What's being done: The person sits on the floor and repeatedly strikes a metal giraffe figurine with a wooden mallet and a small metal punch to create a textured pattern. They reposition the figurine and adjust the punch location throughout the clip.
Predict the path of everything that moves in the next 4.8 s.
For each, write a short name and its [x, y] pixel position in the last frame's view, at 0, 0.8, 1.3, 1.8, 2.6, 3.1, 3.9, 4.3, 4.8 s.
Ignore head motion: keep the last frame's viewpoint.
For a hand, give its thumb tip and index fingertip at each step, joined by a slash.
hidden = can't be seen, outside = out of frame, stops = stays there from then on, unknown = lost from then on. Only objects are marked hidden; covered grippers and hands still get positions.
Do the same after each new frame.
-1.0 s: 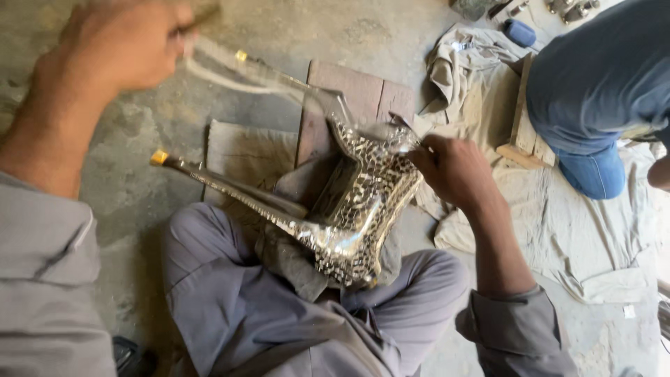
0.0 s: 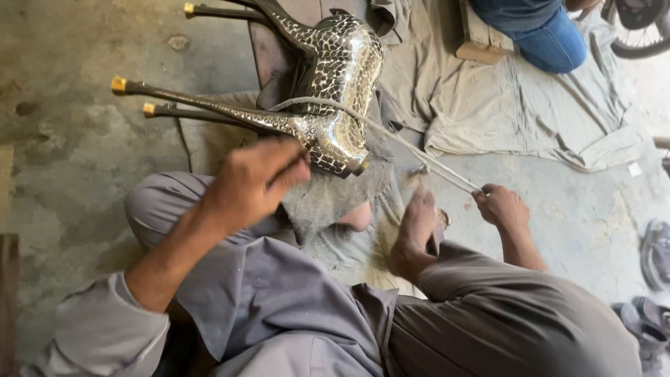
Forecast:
patterned metal giraffe figurine: [337, 92] [337, 92] [337, 92] [337, 92] [343, 74] [345, 84] [337, 77] stops
off-white rope: [372, 124] [310, 101] [274, 104] [293, 105] [318, 92] stops
small metal punch: [291, 164] hidden hidden [159, 211] [280, 110] [294, 147] [276, 137] [276, 122] [299, 123]
flat narrow wooden stick: hidden hidden hidden hidden [383, 80] [402, 63] [370, 139] stops
left hand: [308, 176]/[304, 160] [275, 120]/[286, 109] [156, 148]/[139, 142] [159, 174]/[160, 179] [282, 134]/[272, 115] [298, 130]/[292, 126] [271, 136]/[283, 114] [279, 135]/[270, 113] [326, 138]/[308, 120]
right hand: [465, 184]/[473, 184] [507, 211]/[516, 196] [506, 207]/[517, 192] [471, 252]/[477, 242] [393, 87]/[403, 72] [421, 71]/[428, 68] [328, 212]/[323, 208] [483, 186]/[474, 191] [440, 240]/[447, 233]

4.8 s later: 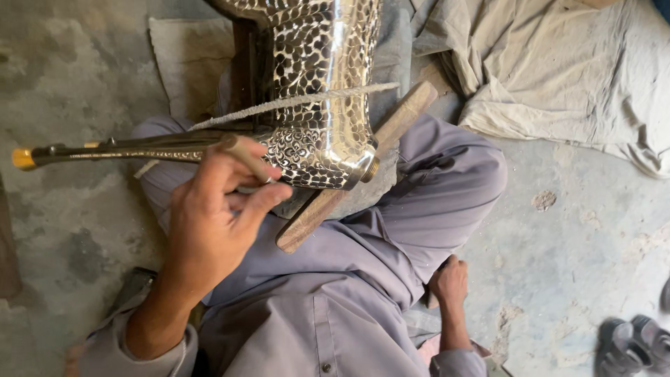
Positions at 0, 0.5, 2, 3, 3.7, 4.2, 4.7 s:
small metal punch: [249, 161] [368, 144] [377, 164] [383, 159] [372, 173] stops
thick wooden mallet bat: [432, 291] [532, 231] [474, 186] [469, 187] [446, 198] [508, 208] [426, 228]
left hand: [285, 186]/[263, 157] [362, 170]/[372, 131] [354, 180]/[379, 157] [366, 176]/[387, 148] [347, 184]/[372, 161] stops
right hand: [436, 255]/[447, 246] [482, 247]/[537, 242] [482, 215]/[497, 199] [485, 230]/[499, 207] [475, 221]/[482, 205] [446, 232]/[471, 215] [448, 263]/[468, 235]

